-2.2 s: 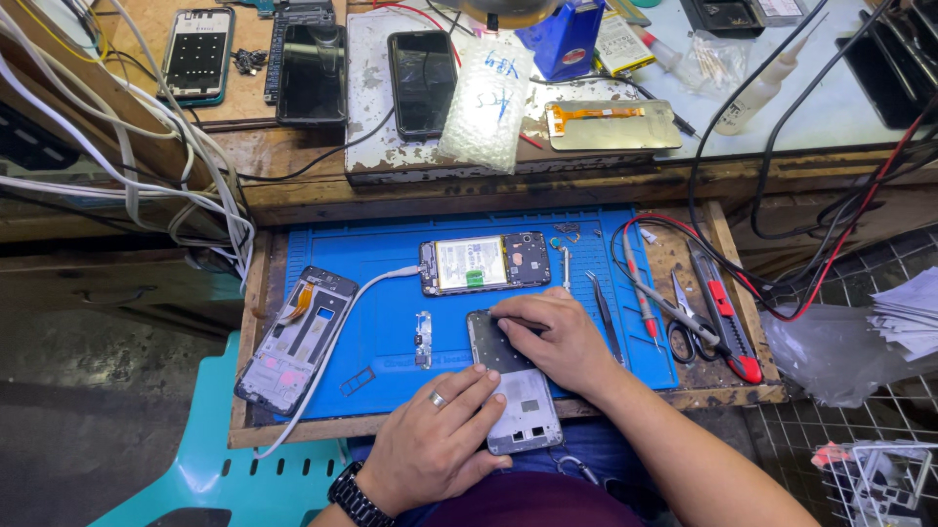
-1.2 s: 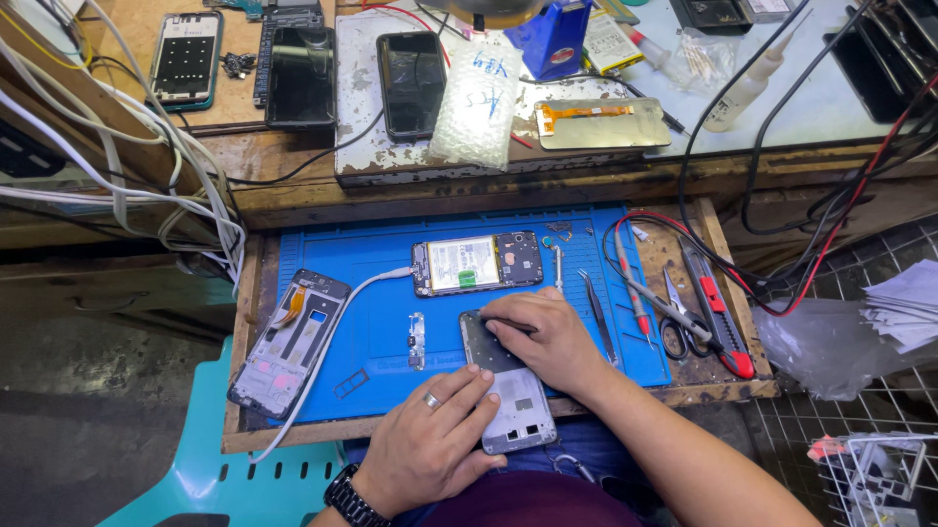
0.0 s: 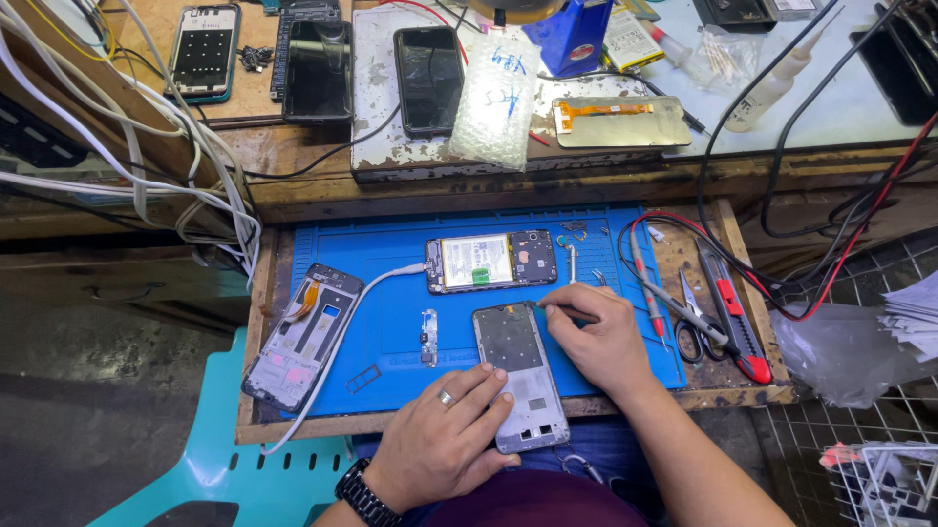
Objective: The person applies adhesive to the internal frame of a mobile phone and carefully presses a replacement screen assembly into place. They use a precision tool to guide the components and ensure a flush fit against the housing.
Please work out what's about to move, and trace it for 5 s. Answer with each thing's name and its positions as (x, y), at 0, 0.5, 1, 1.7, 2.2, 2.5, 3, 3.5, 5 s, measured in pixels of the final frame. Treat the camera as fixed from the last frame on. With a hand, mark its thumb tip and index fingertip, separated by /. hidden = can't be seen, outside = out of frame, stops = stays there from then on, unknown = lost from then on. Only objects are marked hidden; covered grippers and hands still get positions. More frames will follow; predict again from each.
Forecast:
thin metal precision blade tool: (572, 312) (572, 314) (568, 316) (577, 311) (568, 312) (563, 315) (583, 327) (587, 340) (582, 446)
right hand: (551, 309)/(545, 303) (546, 312)/(542, 304) (542, 312)/(538, 306) (558, 308)/(554, 303) (548, 310)/(542, 296) (538, 318)/(531, 301) (556, 326)/(548, 314) (569, 346)/(561, 332) (574, 440)/(572, 417)

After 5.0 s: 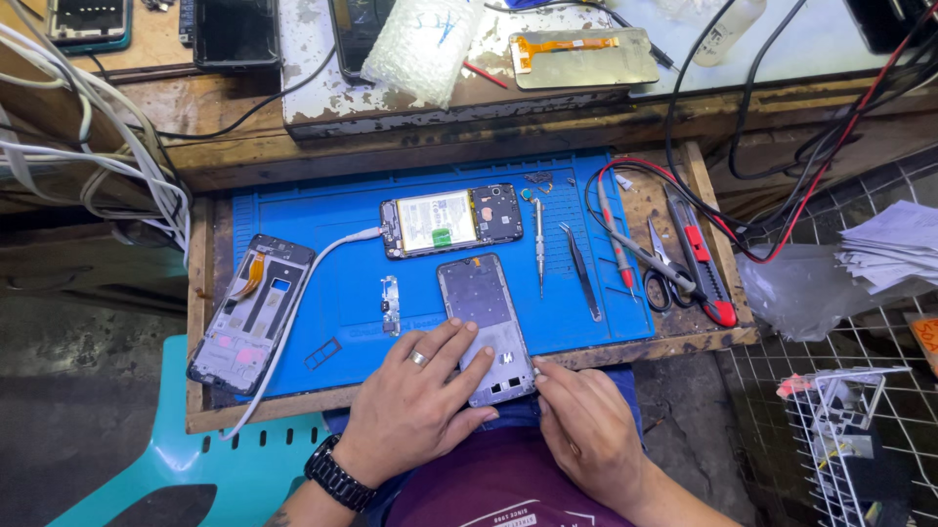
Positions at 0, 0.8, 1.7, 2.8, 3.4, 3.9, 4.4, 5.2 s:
thin metal precision blade tool: (553, 405) (551, 404) (554, 411) (538, 382) (533, 349) (541, 327) (536, 338) (514, 300)
right hand: (545, 400)/(542, 378) (543, 398)/(542, 377) (540, 396)/(541, 375) (526, 373)/(527, 349) (521, 342)/(521, 319) (524, 319)/(526, 298) (524, 331)/(522, 310) (505, 294)/(504, 274)

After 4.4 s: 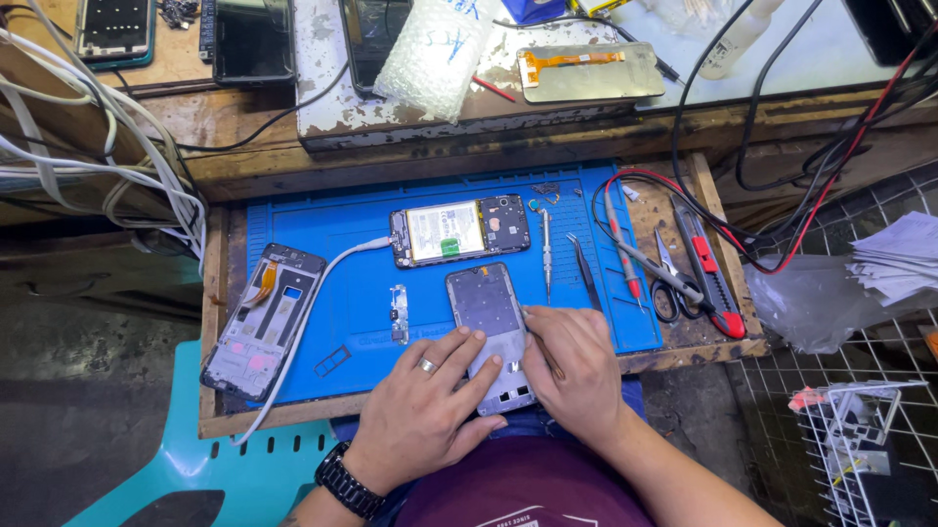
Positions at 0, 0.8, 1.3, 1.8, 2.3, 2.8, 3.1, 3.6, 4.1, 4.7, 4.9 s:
thin metal precision blade tool: (544, 347) (521, 309) (517, 306) (542, 297) (529, 292) (533, 291) (529, 291) (531, 295) (538, 313) (501, 292) (495, 297)
right hand: (532, 340)/(530, 319) (513, 303)/(512, 283) (512, 304)/(504, 281) (524, 294)/(518, 274) (513, 289)/(506, 271) (515, 287)/(509, 270) (512, 287)/(507, 271) (517, 289)/(515, 275) (525, 305)/(525, 291) (486, 296)/(475, 277) (479, 299)/(467, 284)

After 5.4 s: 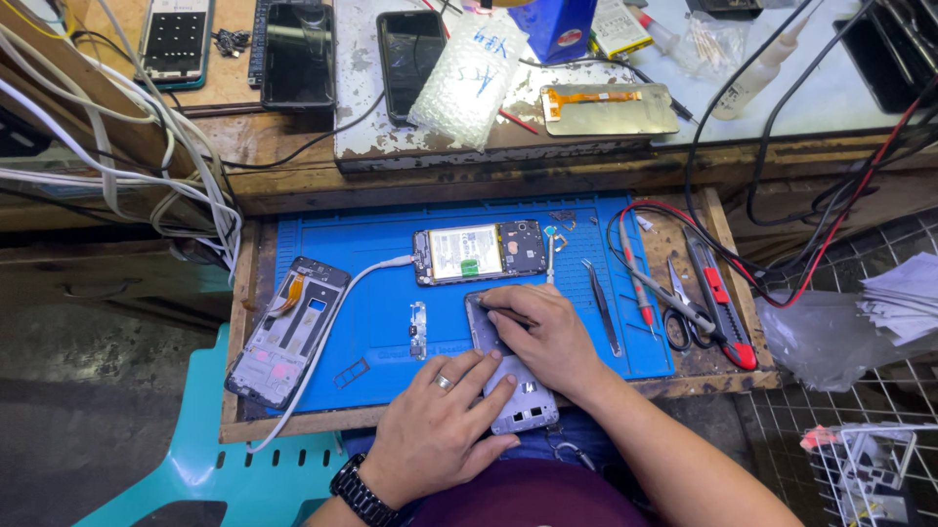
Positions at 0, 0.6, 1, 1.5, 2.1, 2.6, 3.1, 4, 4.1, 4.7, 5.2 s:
thin metal precision blade tool: (511, 313) (510, 317) (516, 325) (526, 329) (518, 328) (529, 326) (522, 332) (517, 326) stops
right hand: (497, 318)/(488, 301) (495, 320)/(486, 302) (499, 330)/(488, 313) (509, 336)/(496, 322) (499, 333)/(490, 317) (509, 328)/(502, 316) (503, 335)/(494, 322) (501, 329)/(492, 317) stops

